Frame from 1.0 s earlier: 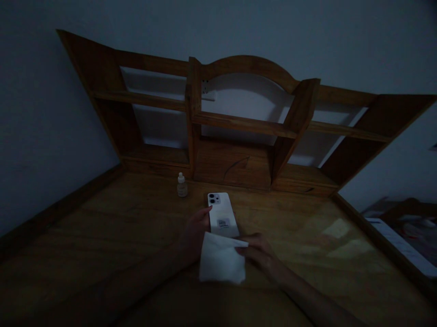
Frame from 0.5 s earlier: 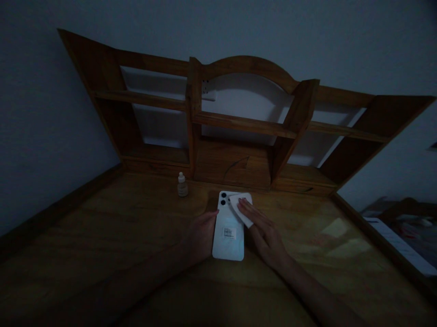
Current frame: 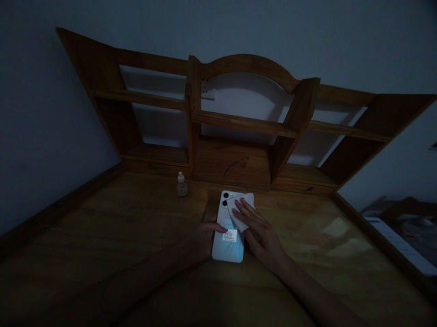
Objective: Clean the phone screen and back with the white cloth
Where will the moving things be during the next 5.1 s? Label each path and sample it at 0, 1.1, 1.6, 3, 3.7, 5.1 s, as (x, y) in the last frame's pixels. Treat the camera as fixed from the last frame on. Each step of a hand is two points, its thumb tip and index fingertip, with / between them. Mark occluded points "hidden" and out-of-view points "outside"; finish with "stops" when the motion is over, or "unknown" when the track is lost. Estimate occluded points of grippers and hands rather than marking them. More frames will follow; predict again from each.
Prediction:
left hand: (230, 230)/(235, 217) (232, 244)/(236, 217) (230, 249)/(235, 218) (234, 241)/(234, 219) (235, 236)/(234, 216) (233, 241)/(234, 217)
right hand: (246, 230)/(234, 211) (246, 230)/(234, 211) (246, 229)/(233, 211) (246, 230)/(234, 211) (246, 229)/(233, 211) (251, 224)/(241, 205)

